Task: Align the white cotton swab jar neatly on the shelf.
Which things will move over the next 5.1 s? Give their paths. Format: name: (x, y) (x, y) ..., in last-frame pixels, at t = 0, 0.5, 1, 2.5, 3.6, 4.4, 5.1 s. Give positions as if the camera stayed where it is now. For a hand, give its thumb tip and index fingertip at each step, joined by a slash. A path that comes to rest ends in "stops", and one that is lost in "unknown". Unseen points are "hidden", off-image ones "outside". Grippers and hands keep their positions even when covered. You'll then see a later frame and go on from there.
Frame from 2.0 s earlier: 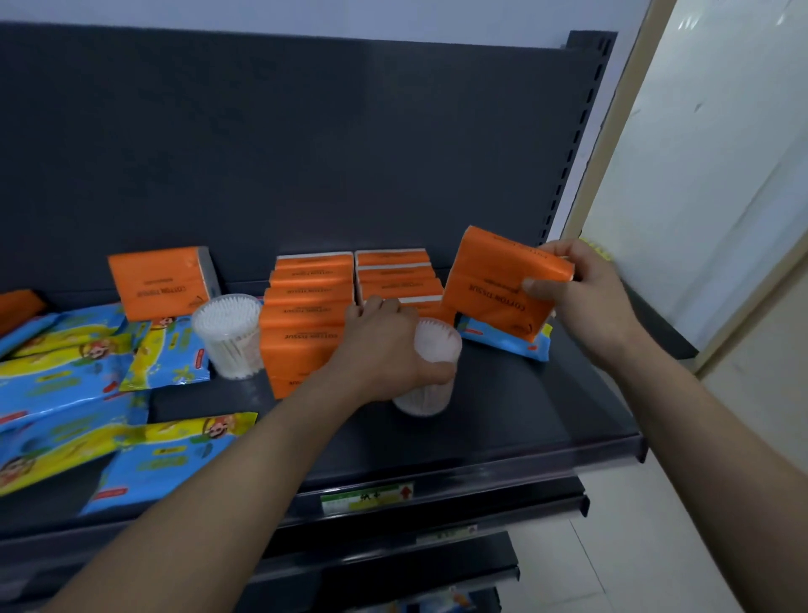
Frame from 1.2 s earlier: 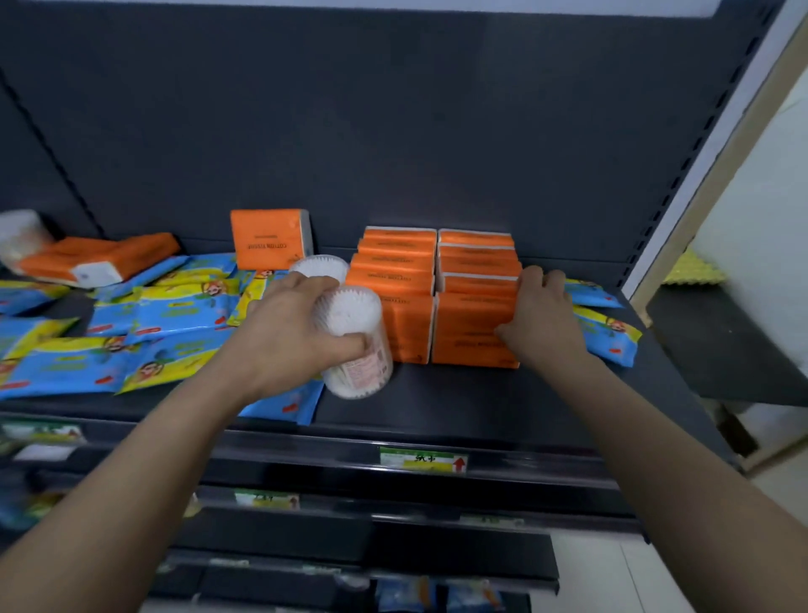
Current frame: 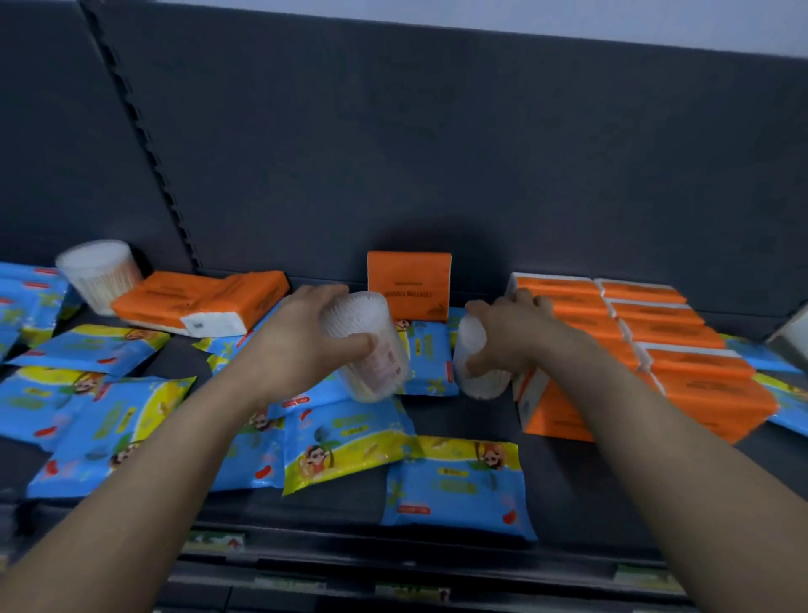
white cotton swab jar: (367, 345) (375, 326) (205, 305) (79, 297) (143, 340) stops
white cotton swab jar: (480, 359) (466, 319) (289, 298) (117, 331) (161, 341) (64, 344) (64, 344)
blue wet wipe pack: (111, 434) (111, 434) (111, 434) (111, 434) (111, 434) (111, 434) (105, 463)
blue wet wipe pack: (252, 452) (252, 452) (252, 452) (252, 452) (252, 452) (252, 452) (229, 449)
left hand: (381, 333)/(352, 278) (380, 316)/(368, 269) (196, 297)/(206, 242) (59, 306)/(74, 237) (115, 347)/(164, 282) (96, 427)/(122, 401) (116, 461)/(89, 408)
right hand: (459, 367)/(469, 304) (447, 327)/(454, 266) (261, 302)/(296, 239) (110, 347)/(144, 292) (177, 362)/(211, 301) (199, 414)/(222, 377) (184, 468)/(204, 414)

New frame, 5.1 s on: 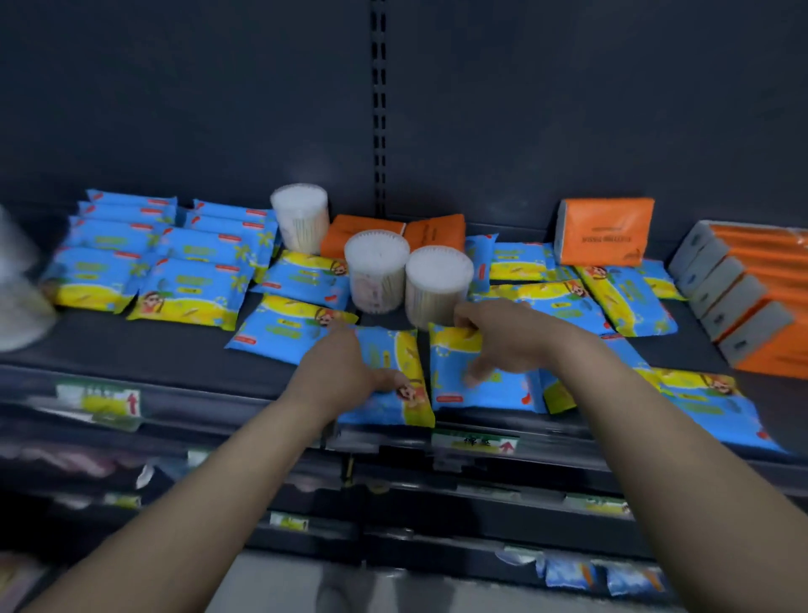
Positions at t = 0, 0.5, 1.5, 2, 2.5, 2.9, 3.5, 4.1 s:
blue wet wipe pack: (385, 377) (280, 331) (67, 264) (85, 286) (98, 272) (105, 261) (96, 262) (94, 277)
blue wet wipe pack: (484, 370) (385, 321) (146, 267) (158, 296) (159, 279) (150, 259) (127, 262) (78, 297)
left hand: (410, 373)/(353, 331) (285, 333)/(288, 320) (76, 266)/(92, 241) (79, 292)/(115, 240) (79, 284)/(106, 225) (83, 273)/(92, 213) (72, 273)/(87, 211) outside
right hand: (461, 383)/(465, 339) (386, 310)/(381, 269) (187, 287)/(199, 247) (180, 319)/(208, 254) (203, 286)/(222, 226) (204, 266)/(218, 214) (181, 275)/(200, 216) (14, 187)/(40, 159)

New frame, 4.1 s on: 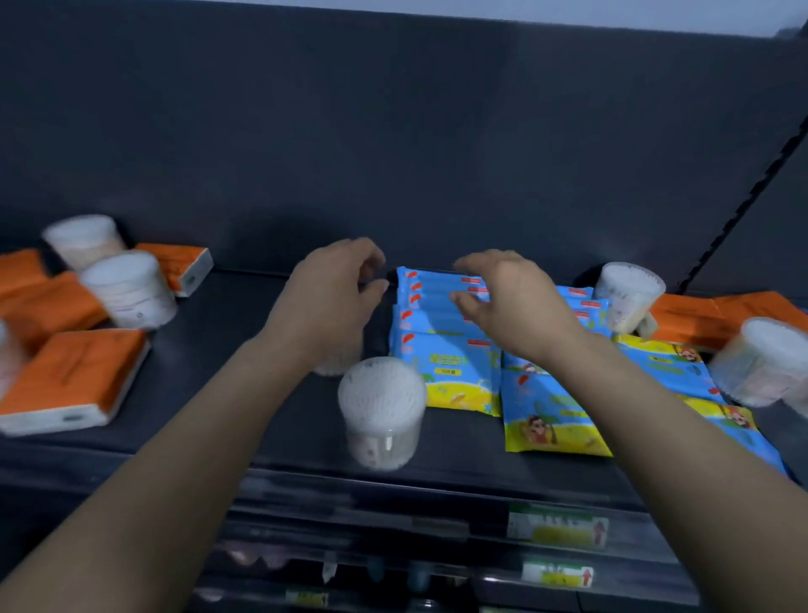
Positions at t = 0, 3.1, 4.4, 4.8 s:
orange tissue pack: (50, 310) (67, 170) outside outside
orange tissue pack: (73, 377) (198, 180) outside outside
left hand: (382, 278)/(380, 261) (67, 153)/(59, 180) outside outside
right hand: (452, 288)/(453, 255) (235, 182)/(249, 155) outside outside

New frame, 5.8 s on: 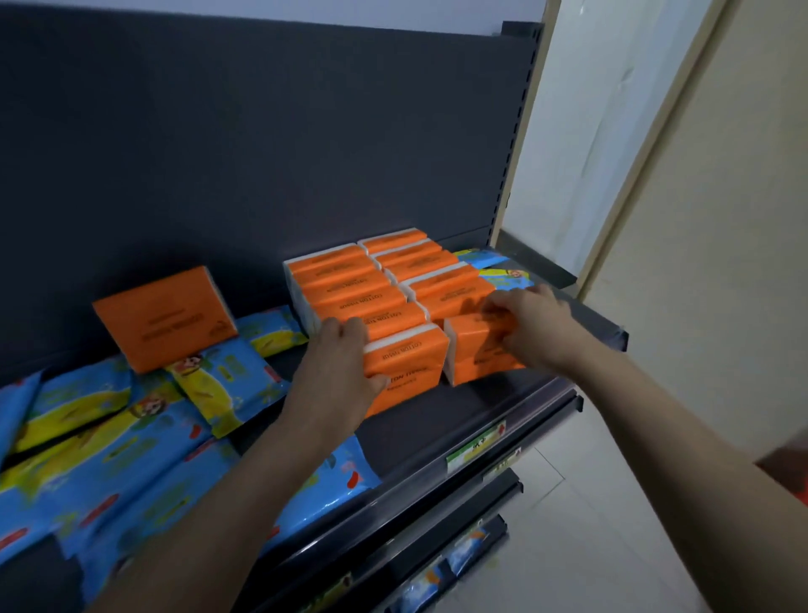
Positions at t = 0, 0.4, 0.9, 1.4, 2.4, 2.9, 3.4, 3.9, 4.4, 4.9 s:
orange tissue pack: (484, 345) (469, 336) (479, 333) (477, 341) (477, 341) (477, 341) hidden hidden hidden hidden
blue wet wipe pack: (151, 508) (151, 508) (151, 508) (151, 508) (175, 509) outside hidden hidden hidden hidden
blue wet wipe pack: (324, 488) (324, 488) (324, 488) (324, 488) (315, 472) (75, 446) hidden hidden hidden outside
left hand: (391, 371)/(368, 344) (382, 368)/(365, 338) (393, 374)/(366, 343) (342, 378)/(320, 352) (157, 531)/(126, 467) outside unknown
right hand: (511, 331)/(478, 304) (486, 321)/(470, 293) (487, 325)/(470, 292) (408, 310)/(385, 275) (272, 491)/(269, 459) (53, 427)/(78, 388) unknown

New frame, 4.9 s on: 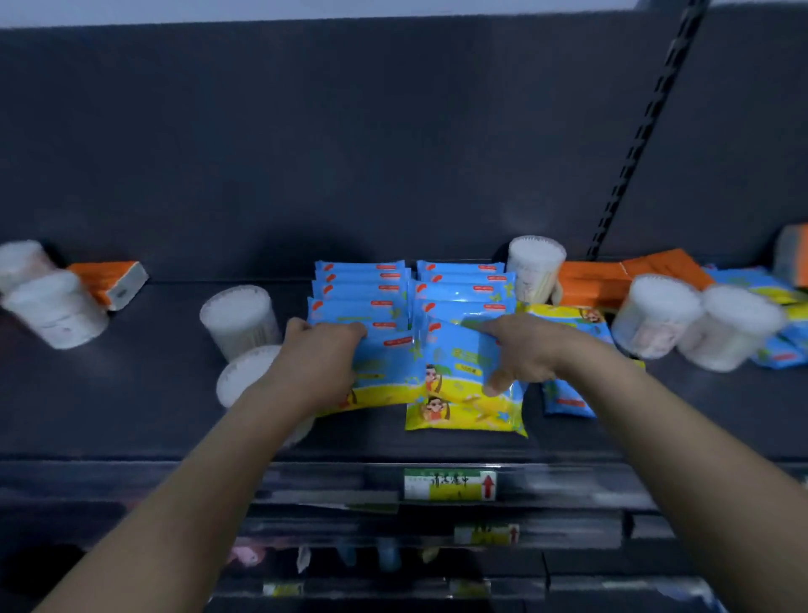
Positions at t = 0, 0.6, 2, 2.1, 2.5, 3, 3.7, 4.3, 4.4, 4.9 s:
blue wet wipe pack: (376, 370) (361, 376) (377, 341) (380, 333) (378, 340) (376, 360) (339, 374) stops
blue wet wipe pack: (467, 363) (457, 370) (454, 336) (451, 331) (451, 337) (466, 369) (477, 366) (477, 366) (477, 366) hidden
left hand: (353, 356)/(360, 334) (342, 361)/(360, 307) (353, 347)/(336, 275) (351, 337)/(334, 276) (349, 347)/(337, 287) (368, 341)/(358, 292) (496, 332)/(500, 310) (623, 264)/(626, 246) (609, 257)/(614, 235) (578, 295)/(576, 272)
right hand: (485, 390)/(467, 316) (482, 397)/(471, 333) (473, 338)/(480, 277) (470, 332)/(480, 276) (474, 339)/(476, 283) (477, 333)/(483, 281) (575, 328)/(586, 295) (721, 262)/(727, 252) (703, 266)/(707, 258) (666, 282)/(678, 273)

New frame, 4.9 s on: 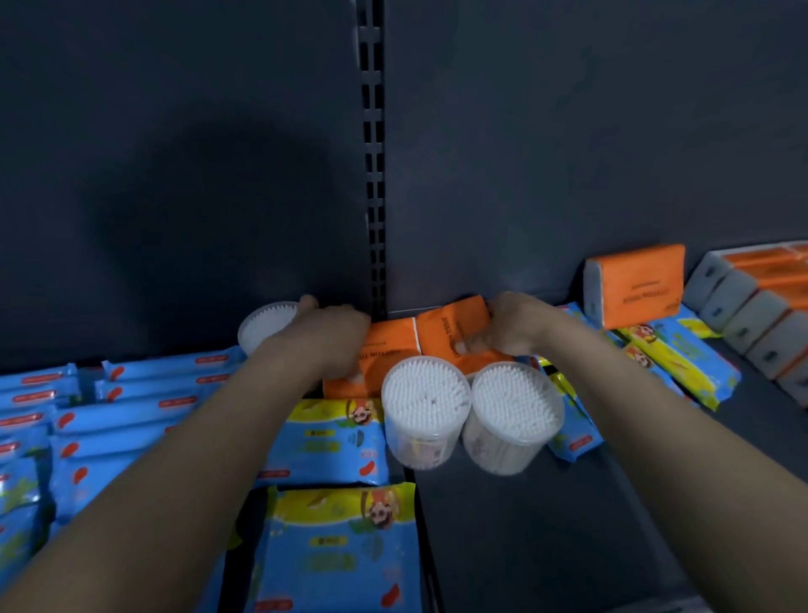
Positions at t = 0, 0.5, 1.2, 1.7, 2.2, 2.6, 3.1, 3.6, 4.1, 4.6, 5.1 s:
orange tissue pack: (376, 354) (376, 361) (554, 267) outside outside (804, 424) (753, 461) (714, 470) stops
orange tissue pack: (457, 334) (461, 309) (663, 272) outside outside outside outside (797, 431) stops
orange tissue pack: (636, 286) (636, 286) (636, 286) (636, 286) (636, 286) (636, 286) (636, 286) (636, 286) (636, 286) (632, 290) (577, 325)
left hand: (358, 370)/(362, 334) (359, 391)/(369, 319) (542, 278)/(521, 237) outside/(784, 296) outside (790, 425)/(768, 383) (737, 454)/(702, 411) (699, 450)/(670, 420) (695, 341)/(679, 316) (633, 299)/(614, 246) (584, 311)/(555, 291)
right hand: (451, 348)/(478, 325) (464, 324)/(479, 291) (658, 283)/(682, 245) outside outside outside outside (791, 417)/(774, 402) (739, 325)/(714, 294) (695, 311)/(665, 281) (673, 335)/(648, 307)

